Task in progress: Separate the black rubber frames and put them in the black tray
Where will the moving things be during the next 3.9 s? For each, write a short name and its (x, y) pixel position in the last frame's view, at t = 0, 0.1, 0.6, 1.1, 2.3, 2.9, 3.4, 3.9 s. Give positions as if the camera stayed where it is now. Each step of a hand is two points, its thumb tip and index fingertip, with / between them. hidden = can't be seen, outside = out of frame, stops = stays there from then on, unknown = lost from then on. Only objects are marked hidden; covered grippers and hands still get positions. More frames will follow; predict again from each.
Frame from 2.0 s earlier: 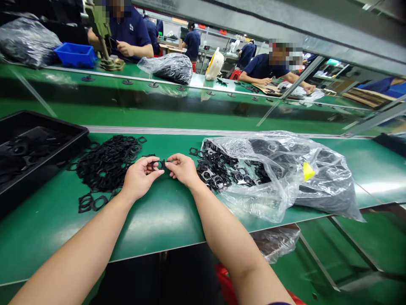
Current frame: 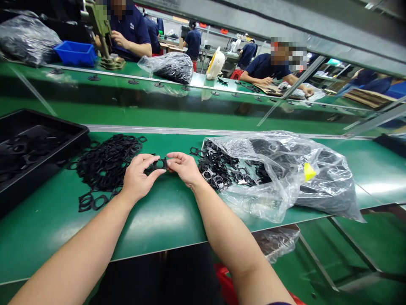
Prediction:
left hand: (163, 169)/(160, 157) (163, 169)/(160, 157) (163, 169)/(161, 159) (162, 169)/(160, 158) (157, 163)/(154, 158) stops
right hand: (165, 163)/(167, 157) (165, 164)/(167, 157) (165, 164)/(166, 157) (165, 162)/(166, 156) (161, 169)/(159, 160) stops

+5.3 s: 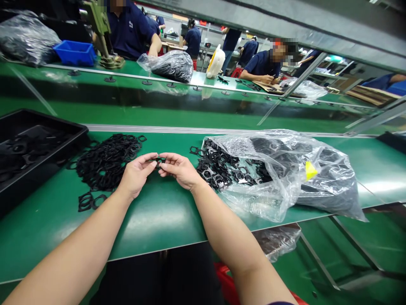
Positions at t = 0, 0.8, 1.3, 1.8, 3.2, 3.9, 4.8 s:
left hand: (158, 163)/(157, 155) (157, 163)/(160, 163) (158, 164)/(162, 164) (158, 165)/(162, 161) (161, 165)/(161, 162) (162, 165)/(161, 158) (163, 167)/(162, 162)
right hand: (161, 166)/(160, 156) (161, 163)/(160, 161) (162, 165)/(162, 166) (163, 160)/(165, 157) (165, 160)/(162, 161) (163, 161)/(165, 161) (165, 160)/(165, 160)

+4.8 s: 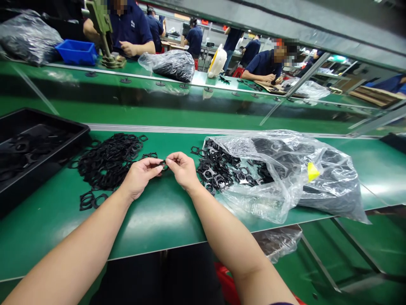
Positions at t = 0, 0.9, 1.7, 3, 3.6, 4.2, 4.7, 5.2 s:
black rubber frame: (163, 164) (161, 163) (161, 162) (161, 162) (162, 163) (161, 163) (139, 153) hidden
left hand: (164, 167)/(163, 162) (164, 168)/(157, 162) (164, 168)/(158, 163) (159, 161)/(160, 161) (161, 162)/(159, 162) (160, 164)/(158, 160) (137, 150)/(136, 150) unknown

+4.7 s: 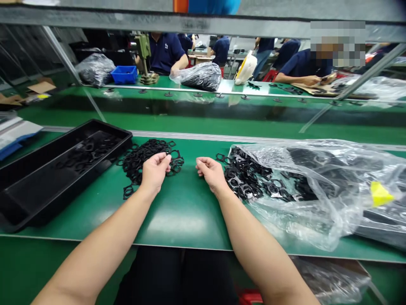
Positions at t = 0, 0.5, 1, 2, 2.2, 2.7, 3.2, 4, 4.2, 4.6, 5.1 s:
black ring frame insert: hidden hidden (203, 172) (203, 166) (196, 171) (193, 163) (190, 166) (187, 169) stops
right hand: (196, 160)/(196, 161) (191, 169)/(190, 167) (210, 159)/(211, 156) (205, 156)/(204, 155) (195, 161)/(195, 161) (195, 162)/(198, 163) (191, 167)/(193, 165) stops

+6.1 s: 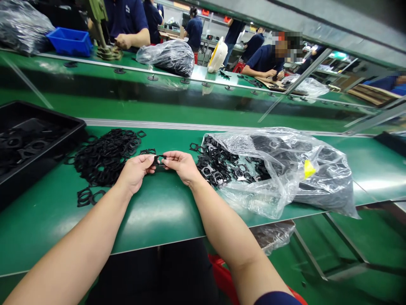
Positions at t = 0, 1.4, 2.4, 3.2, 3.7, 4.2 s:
left hand: (158, 158)/(157, 159) (156, 158)/(157, 158) (156, 157)/(152, 153) (158, 155)/(162, 163) (161, 158)/(164, 163) (156, 155)/(160, 152)

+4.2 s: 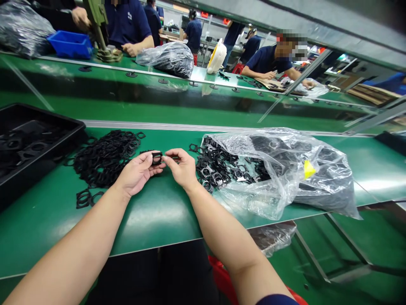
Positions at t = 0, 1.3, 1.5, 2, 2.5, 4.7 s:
black rubber frame: (157, 159) (156, 156) (155, 156) (157, 159) (160, 160) (28, 131)
black ring frame insert: (157, 159) (156, 156) (156, 156) (158, 159) (160, 160) (28, 131)
left hand: (155, 156)/(159, 153) (160, 160)/(161, 157) (161, 161)/(160, 154) (162, 163)/(162, 155) (159, 160)/(162, 158) (35, 129)/(21, 130)

